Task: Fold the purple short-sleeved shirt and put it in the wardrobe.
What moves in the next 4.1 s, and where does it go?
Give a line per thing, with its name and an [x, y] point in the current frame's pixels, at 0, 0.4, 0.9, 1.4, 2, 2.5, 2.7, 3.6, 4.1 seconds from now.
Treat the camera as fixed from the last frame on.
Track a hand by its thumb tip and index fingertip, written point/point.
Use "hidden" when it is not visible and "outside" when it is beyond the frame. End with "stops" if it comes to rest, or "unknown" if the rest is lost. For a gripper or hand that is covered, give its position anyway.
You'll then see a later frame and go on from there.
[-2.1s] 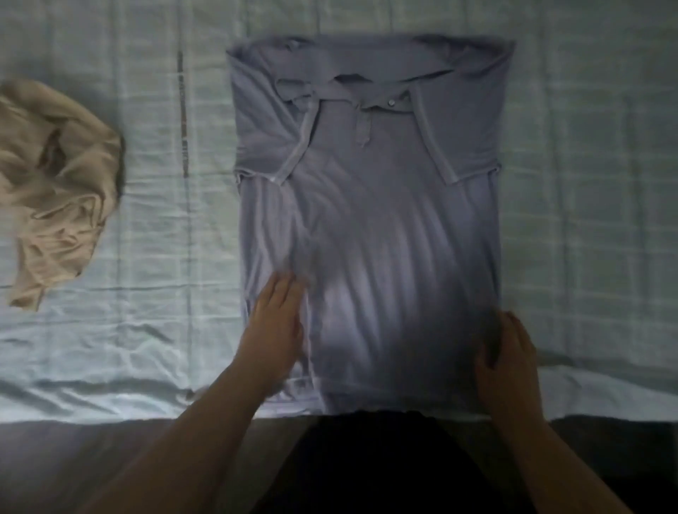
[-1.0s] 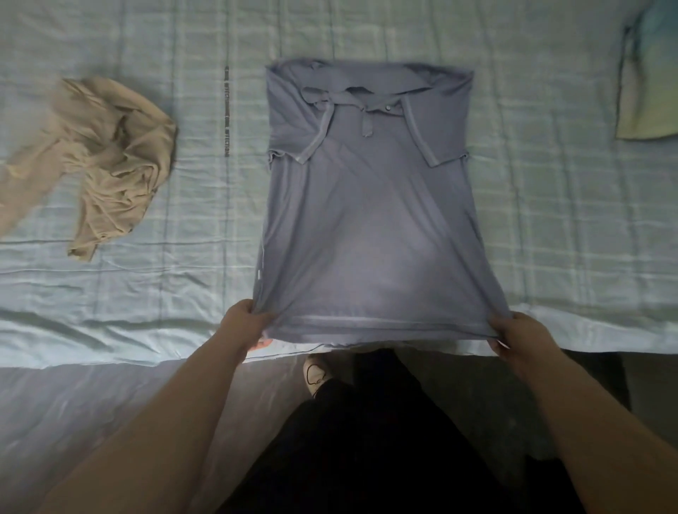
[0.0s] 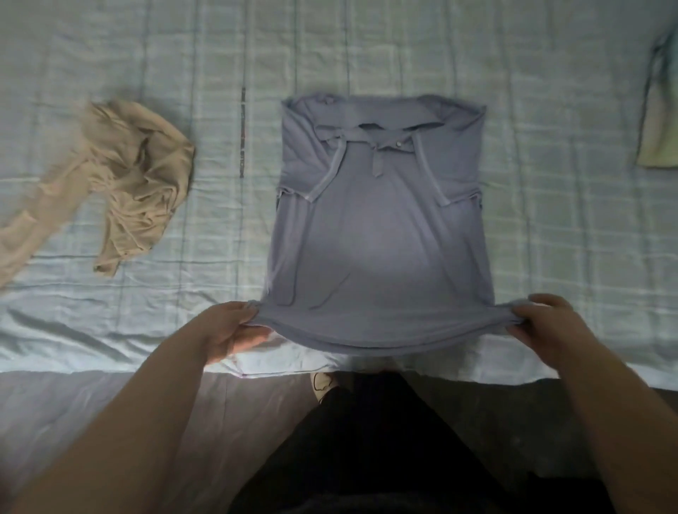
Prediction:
purple short-sleeved shirt: [381, 228] [388, 176] [382, 157] [381, 149] [384, 149] [385, 145] [376, 151] [365, 131] [320, 140]
left hand: [258, 312]/[265, 313] [264, 167]/[273, 170] [278, 92]/[280, 91] [288, 95]/[283, 77] [304, 177]/[293, 156] [386, 129]/[390, 122] [478, 105]/[469, 99] [438, 89]/[437, 78] [281, 96]/[282, 70]
right hand: [512, 307]/[517, 299] [506, 168]/[502, 169] [486, 90]/[492, 92] [481, 89]/[482, 87] [446, 177]/[461, 161] [474, 188]/[479, 181] [467, 192]/[485, 188] [424, 173]/[437, 162] [271, 177]/[279, 159]

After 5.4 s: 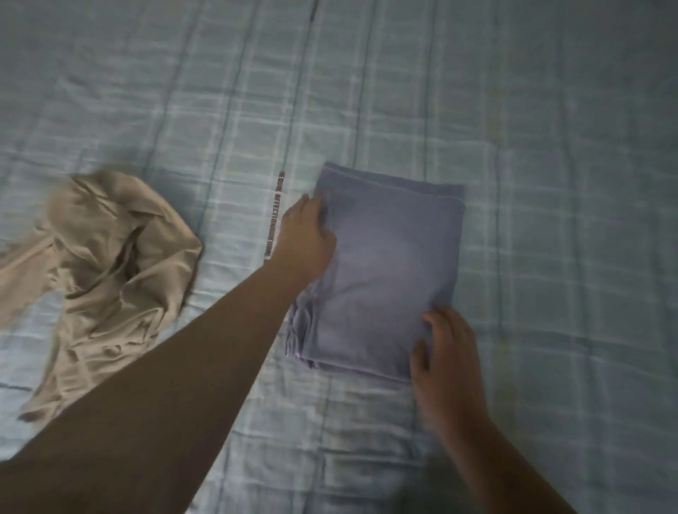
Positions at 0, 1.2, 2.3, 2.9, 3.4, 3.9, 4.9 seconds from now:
purple short-sleeved shirt: [381, 273] [367, 460] [376, 376] [381, 373] [376, 368] outside hidden
left hand: [324, 231]/[323, 206] outside [349, 380]/[353, 339] [303, 358]/[276, 329] [326, 346]/[307, 352] outside unknown
right hand: [420, 349]/[428, 319] outside [440, 368]/[440, 332] [446, 394]/[457, 364] [441, 367]/[446, 382] outside unknown

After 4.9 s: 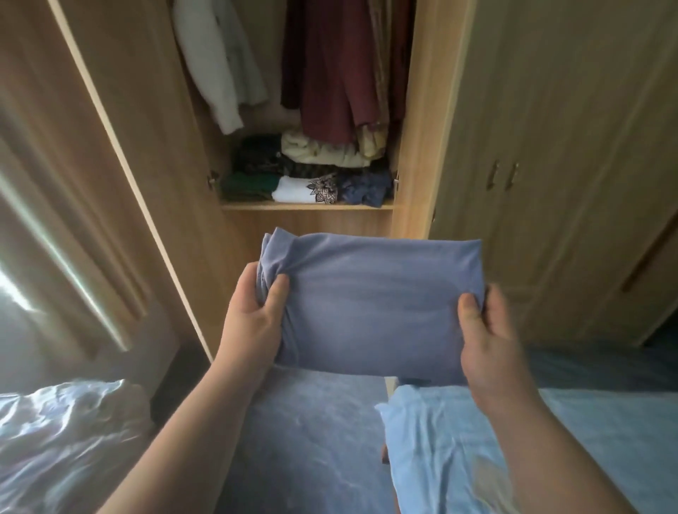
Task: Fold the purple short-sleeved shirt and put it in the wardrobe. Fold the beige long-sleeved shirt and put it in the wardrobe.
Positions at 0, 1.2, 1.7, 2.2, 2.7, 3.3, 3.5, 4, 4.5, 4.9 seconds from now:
purple short-sleeved shirt: [371, 307] [288, 176] [308, 175] [309, 180] [310, 184] [298, 177] [298, 177] hidden hidden hidden
left hand: [282, 272]/[285, 280] [253, 155]/[253, 161] [284, 161]/[283, 164] [297, 170]/[294, 162] [300, 177]/[300, 172] [314, 199]/[319, 189] [346, 220]/[356, 207] [523, 398]/[543, 376] outside outside
right hand: [468, 291]/[454, 290] [321, 169]/[316, 163] [331, 164]/[333, 167] [321, 166]/[324, 161] [318, 175]/[323, 171] [341, 206]/[354, 201] [374, 238]/[393, 231] [574, 465]/[625, 466] outside outside

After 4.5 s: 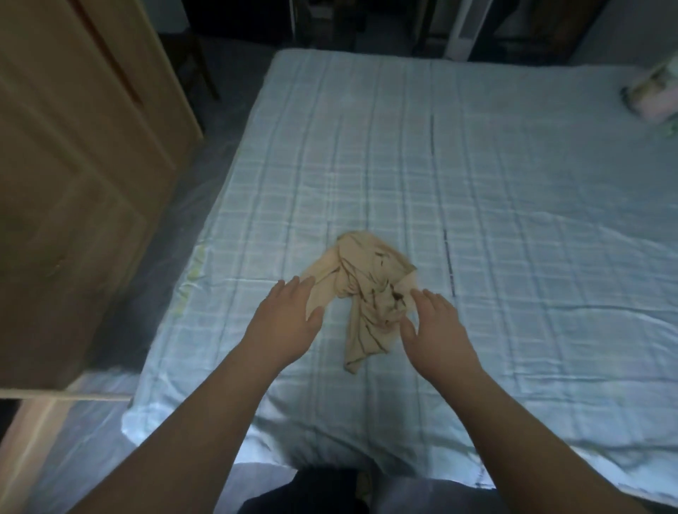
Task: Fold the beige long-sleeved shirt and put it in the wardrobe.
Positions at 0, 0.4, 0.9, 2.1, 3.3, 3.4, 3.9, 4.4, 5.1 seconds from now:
beige long-sleeved shirt: [369, 284] [369, 284] [365, 290] [469, 315] [612, 466] [596, 451] [505, 357] [433, 345] [423, 307]
left hand: [318, 307]/[308, 277] [353, 278]/[352, 265] [375, 276]/[389, 266] [419, 271]/[385, 282] [657, 422]/[663, 433] [592, 396]/[600, 408] [422, 227]/[429, 234] [385, 237]/[388, 239] [384, 216]/[379, 218]
right hand: [404, 317]/[414, 292] [401, 291]/[404, 275] [381, 290]/[388, 299] [652, 278]/[632, 271] outside outside outside [497, 238]/[497, 247] [463, 217]/[469, 221]

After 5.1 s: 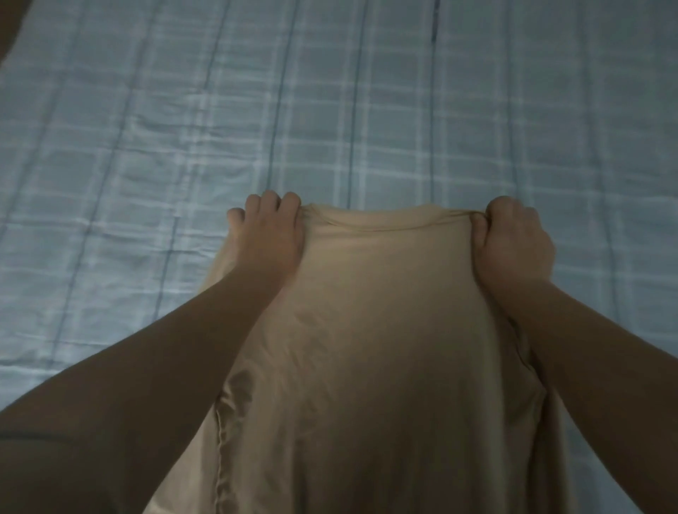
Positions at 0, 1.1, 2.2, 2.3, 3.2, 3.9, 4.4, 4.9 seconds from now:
beige long-sleeved shirt: [381, 382] [373, 491] outside outside [367, 497] [388, 492] outside [573, 500]
left hand: [295, 212]/[288, 212] [303, 495]/[311, 425] outside outside outside outside outside outside
right hand: [482, 215]/[495, 225] [442, 499]/[451, 444] outside outside outside outside outside outside

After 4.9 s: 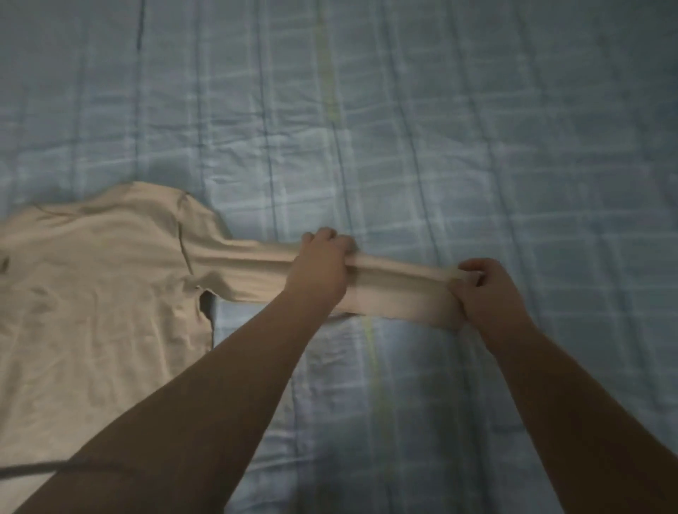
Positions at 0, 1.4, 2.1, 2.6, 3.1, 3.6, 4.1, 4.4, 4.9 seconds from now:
beige long-sleeved shirt: [106, 355] [117, 350] [56, 385] [47, 369] [57, 361] [23, 374] outside outside outside
left hand: [336, 260]/[351, 243] [383, 318]/[375, 280] [262, 298]/[269, 294] [13, 264]/[20, 270] outside outside outside outside outside
right hand: [452, 284]/[458, 267] [456, 313]/[469, 313] [296, 328]/[300, 292] [51, 293]/[72, 254] outside/[8, 272] outside outside outside outside

